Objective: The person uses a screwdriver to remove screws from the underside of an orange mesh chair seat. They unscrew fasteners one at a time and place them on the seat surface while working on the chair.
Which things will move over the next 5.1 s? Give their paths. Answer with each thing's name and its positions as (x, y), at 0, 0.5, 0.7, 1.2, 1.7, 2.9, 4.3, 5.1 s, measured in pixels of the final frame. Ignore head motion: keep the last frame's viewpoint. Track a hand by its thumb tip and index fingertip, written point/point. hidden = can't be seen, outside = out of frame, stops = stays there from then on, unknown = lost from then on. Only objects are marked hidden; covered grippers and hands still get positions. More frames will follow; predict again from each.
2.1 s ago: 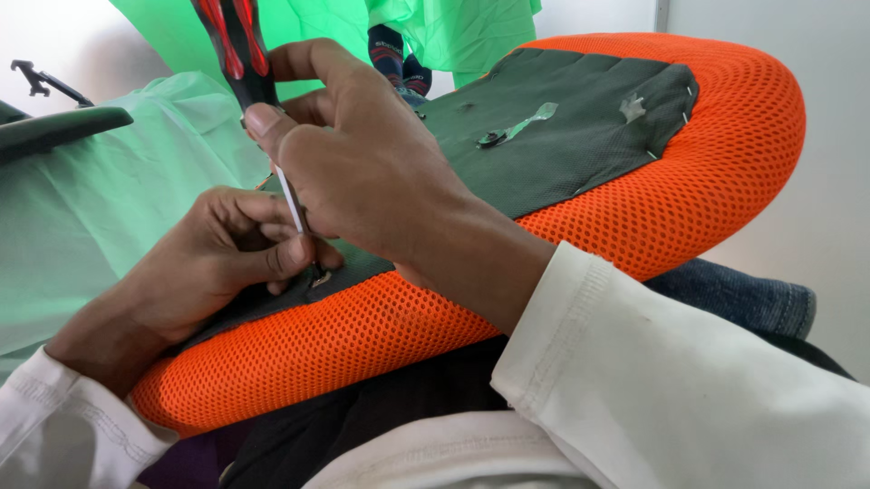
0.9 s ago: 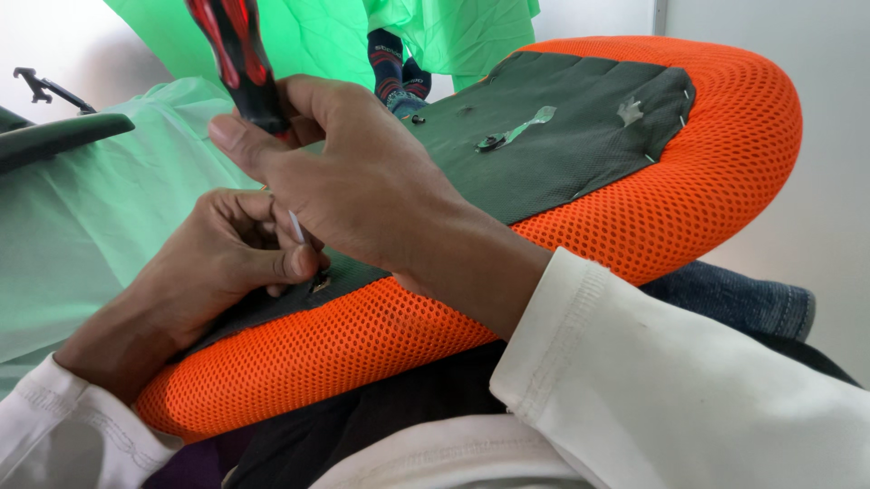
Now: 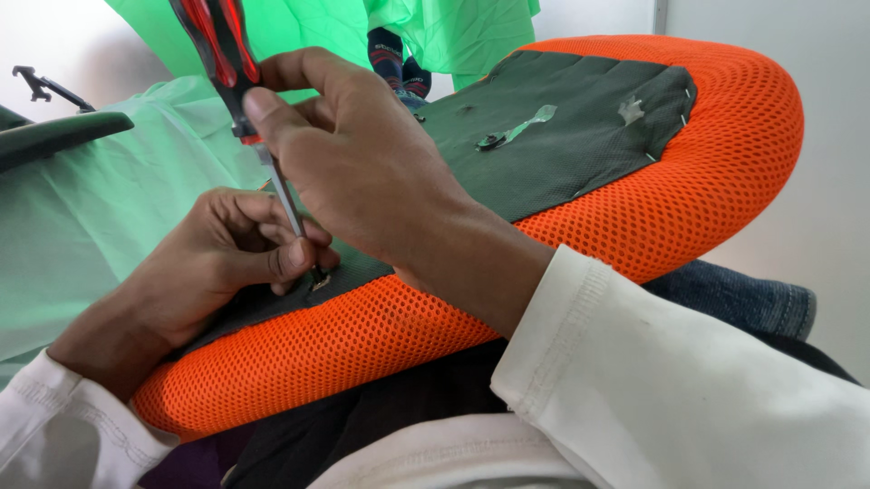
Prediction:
red and black screwdriver: (247, 120) (262, 111) (267, 117) (270, 118) (267, 117) (262, 112) (253, 111) (254, 115)
right hand: (259, 107)/(260, 94) (253, 120)/(264, 99) (217, 119)/(244, 116) (223, 119)/(252, 122) (229, 125)/(250, 110) (264, 116)/(264, 92) (248, 122)/(250, 128) (230, 112)/(238, 109)

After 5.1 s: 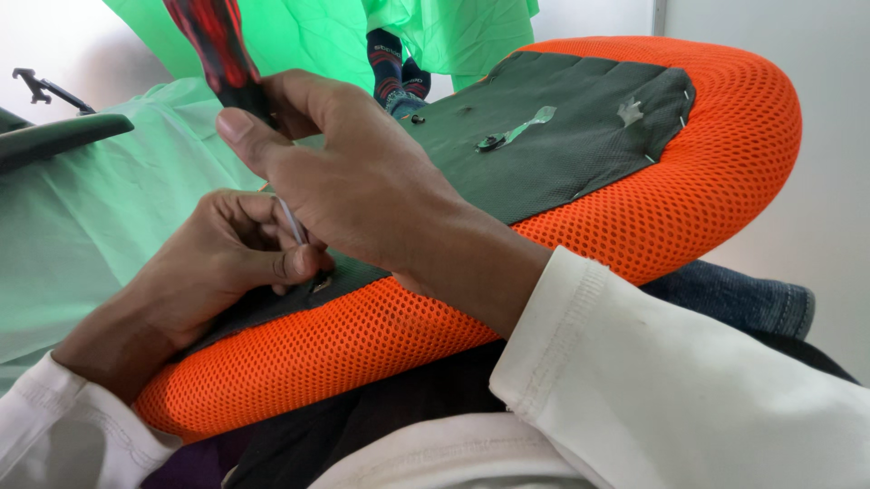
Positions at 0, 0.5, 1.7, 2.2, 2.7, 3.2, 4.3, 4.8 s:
red and black screwdriver: (253, 115) (259, 117) (243, 120) (255, 113) (249, 112) (224, 121) (266, 117) (253, 114)
left hand: (319, 261)/(314, 254) (316, 255)/(311, 250) (313, 254)/(335, 248) (304, 259)/(309, 257) (306, 258)/(325, 247) (320, 267)/(314, 251) stops
right hand: (229, 112)/(237, 110) (229, 120)/(246, 94) (246, 104)/(245, 87) (214, 112)/(251, 79) (234, 123)/(250, 103) (205, 145)/(240, 99) (208, 118)/(243, 83) (216, 120)/(237, 82)

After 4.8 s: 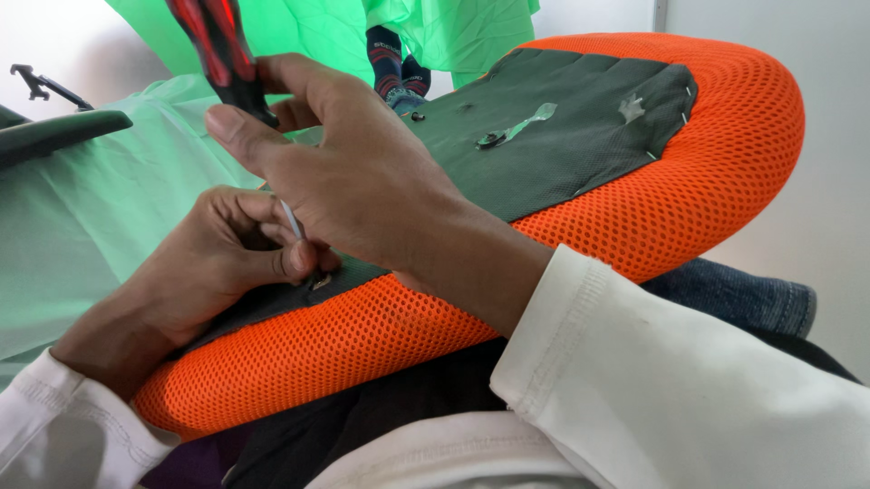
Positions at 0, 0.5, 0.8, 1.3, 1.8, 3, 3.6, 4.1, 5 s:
red and black screwdriver: (250, 111) (236, 109) (232, 111) (225, 117) (239, 117) (241, 110) stops
left hand: (315, 256)/(309, 254) (308, 257)/(317, 254) (304, 251)/(322, 250) (305, 255)/(324, 246) (305, 255)/(320, 252) (312, 245)/(332, 244) (316, 242)/(336, 239) (309, 242)/(327, 243) (317, 253)/(316, 243)
right hand: (213, 116)/(234, 78) (205, 113)/(229, 77) (216, 114)/(232, 82) (227, 120)/(230, 85) (243, 119)/(252, 91) (245, 127)/(256, 85) (239, 122)/(254, 87) (253, 128)/(255, 97) (213, 123)/(245, 87)

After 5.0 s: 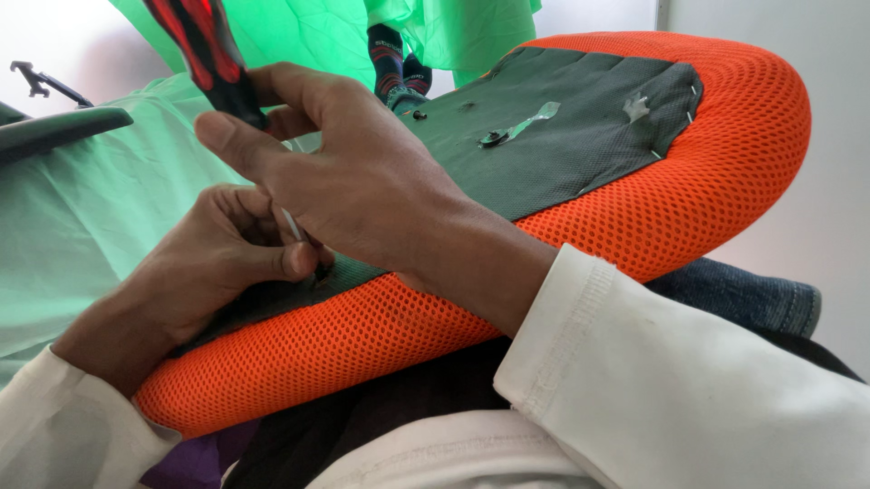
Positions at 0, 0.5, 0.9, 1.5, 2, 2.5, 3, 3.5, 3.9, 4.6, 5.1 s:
red and black screwdriver: (242, 113) (246, 112) (223, 113) (213, 115) (223, 115) (214, 123) (232, 116) (223, 118) (221, 122) (240, 116) (225, 115)
left hand: (316, 256)/(315, 246) (314, 255)/(321, 249) (307, 253)/(319, 252) (306, 253)/(322, 248) (306, 255)/(319, 251) (303, 254)/(323, 249) (299, 249)/(321, 245) (301, 252)/(321, 247) (305, 258)/(314, 246) (305, 251)/(320, 247) (306, 258)/(319, 239)
right hand: (211, 125)/(243, 88) (222, 130)/(251, 85) (218, 117)/(237, 82) (212, 125)/(231, 96) (221, 117)/(243, 84) (215, 132)/(223, 78) (217, 115)/(235, 82) (221, 128)/(228, 99) (197, 138)/(219, 107) (237, 118)/(252, 81) (207, 132)/(229, 86)

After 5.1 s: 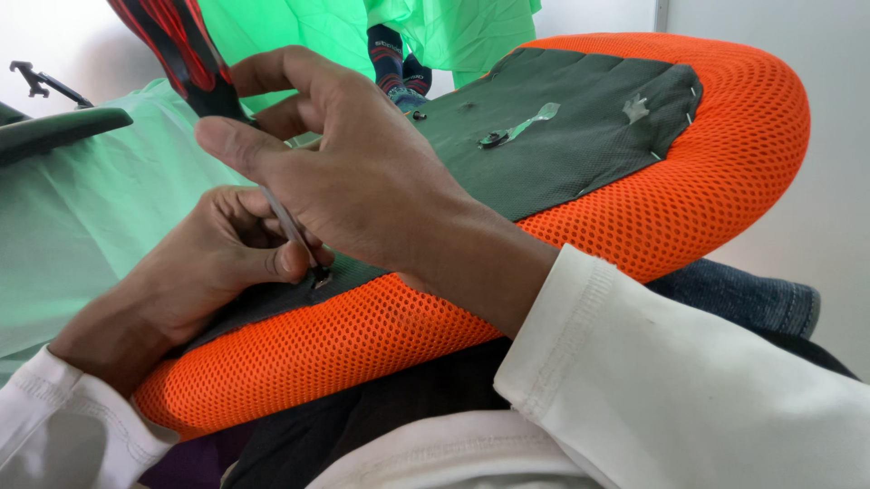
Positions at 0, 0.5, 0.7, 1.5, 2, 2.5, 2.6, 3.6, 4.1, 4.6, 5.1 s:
red and black screwdriver: (224, 114) (222, 115) (225, 120) (228, 118) (233, 115) (218, 112) (204, 124) (213, 120) (227, 117) (248, 116) (250, 112)
left hand: (306, 258)/(319, 239) (307, 258)/(317, 242) (302, 254)/(317, 249) (308, 256)/(309, 249) (309, 255)/(312, 249) (306, 253)/(319, 243) (304, 257)/(316, 242) (304, 258)/(306, 253) stops
right hand: (207, 131)/(229, 84) (223, 127)/(230, 100) (234, 116)/(234, 100) (207, 136)/(228, 113) (216, 129)/(236, 113) (205, 121)/(222, 98) (196, 142)/(218, 111) (196, 143)/(219, 118) (198, 132)/(224, 119) (200, 128)/(226, 137) (223, 126)/(244, 116)

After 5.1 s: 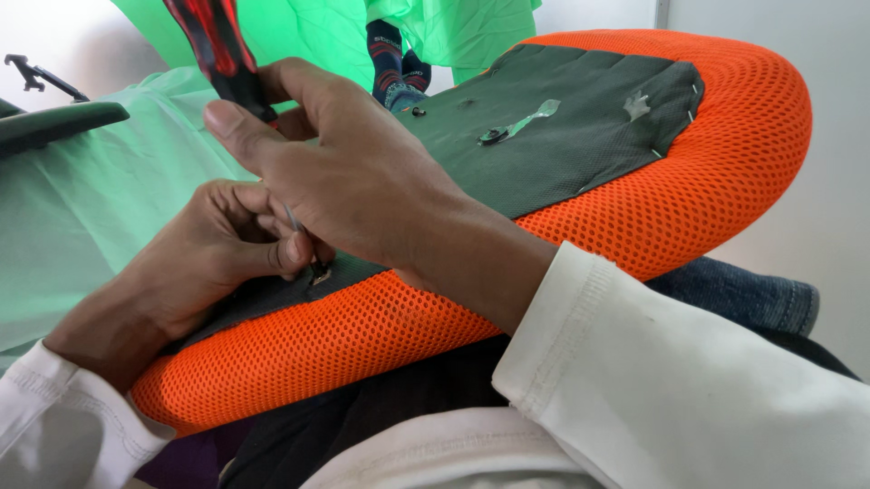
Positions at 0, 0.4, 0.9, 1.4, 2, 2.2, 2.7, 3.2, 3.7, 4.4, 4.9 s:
red and black screwdriver: (249, 105) (214, 117) (205, 122) (245, 107) (231, 106) (214, 114) (219, 111) (230, 105) (219, 108) (205, 120) (214, 112)
left hand: (307, 250)/(307, 245) (299, 250)/(320, 243) (299, 260)/(306, 246) (305, 246)/(310, 247) (307, 252)/(305, 247) (302, 247)/(319, 242) (301, 248)/(300, 254) (295, 233)/(313, 239) (302, 249)/(305, 243) (298, 242)/(320, 238) (295, 242)/(316, 246)
right hand: (221, 118)/(242, 108) (207, 121)/(232, 104) (184, 146)/(223, 119) (197, 118)/(217, 107) (209, 120)/(227, 109) (230, 103)/(233, 101) (204, 120)/(228, 115) (203, 115)/(215, 115) (197, 120)/(217, 114) (221, 103)/(223, 108) (219, 102)/(221, 108)

